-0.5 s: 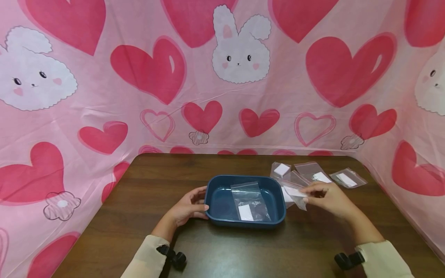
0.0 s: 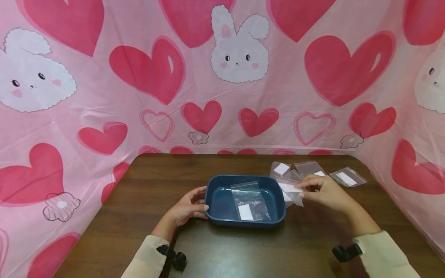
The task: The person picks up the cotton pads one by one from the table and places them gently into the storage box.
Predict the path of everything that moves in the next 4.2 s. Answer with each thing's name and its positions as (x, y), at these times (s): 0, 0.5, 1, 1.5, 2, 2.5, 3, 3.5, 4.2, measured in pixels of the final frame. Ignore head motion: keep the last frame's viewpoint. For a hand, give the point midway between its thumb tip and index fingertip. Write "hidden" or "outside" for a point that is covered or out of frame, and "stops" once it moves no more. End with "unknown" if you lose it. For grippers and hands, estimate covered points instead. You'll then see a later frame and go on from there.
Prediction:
clear zip bag with white cotton pad: (291, 192) (285, 188) (277, 186) (269, 184) (260, 183) (250, 185) (242, 185) (236, 190) (228, 199)
right hand: (299, 193) (292, 190) (284, 187) (276, 184) (267, 185) (256, 186) (249, 186) (241, 190) (232, 197)

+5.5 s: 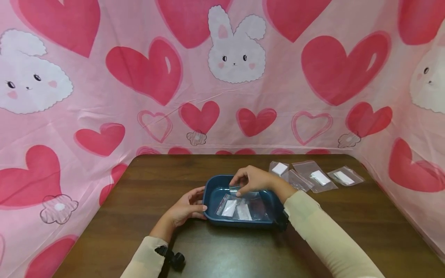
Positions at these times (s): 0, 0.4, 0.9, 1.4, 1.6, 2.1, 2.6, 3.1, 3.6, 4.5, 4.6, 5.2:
right hand: (234, 192) (235, 190) (242, 185) (251, 182) (254, 180) (262, 181) (272, 181) (282, 180) (289, 181) (298, 186) stops

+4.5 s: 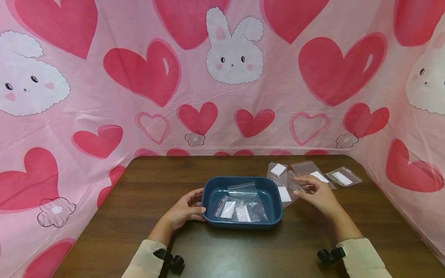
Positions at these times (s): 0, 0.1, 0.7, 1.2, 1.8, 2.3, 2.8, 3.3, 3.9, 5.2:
right hand: (296, 186) (297, 187) (296, 189) (293, 193) (293, 193) (296, 193) (300, 190) (302, 187) (306, 185) (300, 180)

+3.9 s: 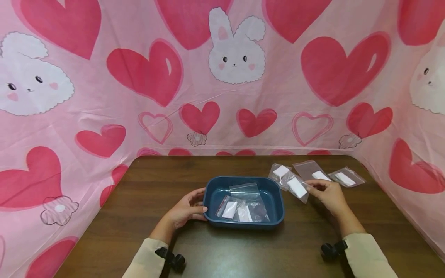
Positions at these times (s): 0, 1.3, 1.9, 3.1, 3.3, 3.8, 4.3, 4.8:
clear zip bag with white cotton pad: (296, 186) (289, 181) (284, 180) (269, 181) (267, 181) (259, 184) (251, 186) (243, 188)
right hand: (308, 186) (302, 180) (296, 178) (282, 177) (279, 177) (270, 178) (261, 180) (252, 181)

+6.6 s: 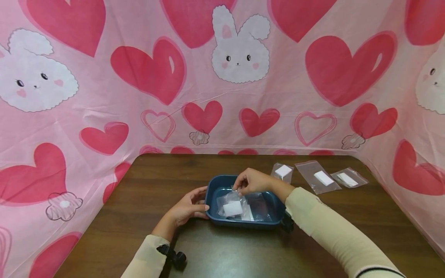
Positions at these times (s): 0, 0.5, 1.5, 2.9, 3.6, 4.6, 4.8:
right hand: (236, 195) (238, 194) (245, 187) (265, 178) (276, 174) (288, 174) (289, 175)

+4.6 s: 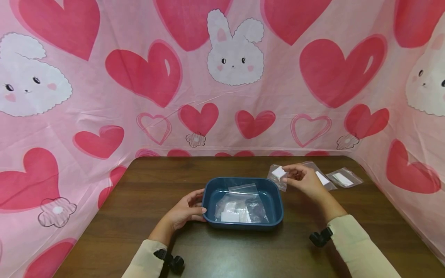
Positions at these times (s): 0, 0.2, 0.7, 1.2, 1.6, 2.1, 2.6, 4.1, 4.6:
right hand: (284, 175) (285, 176) (284, 178) (283, 179) (282, 182) (281, 184) (283, 184) (294, 178) (295, 178)

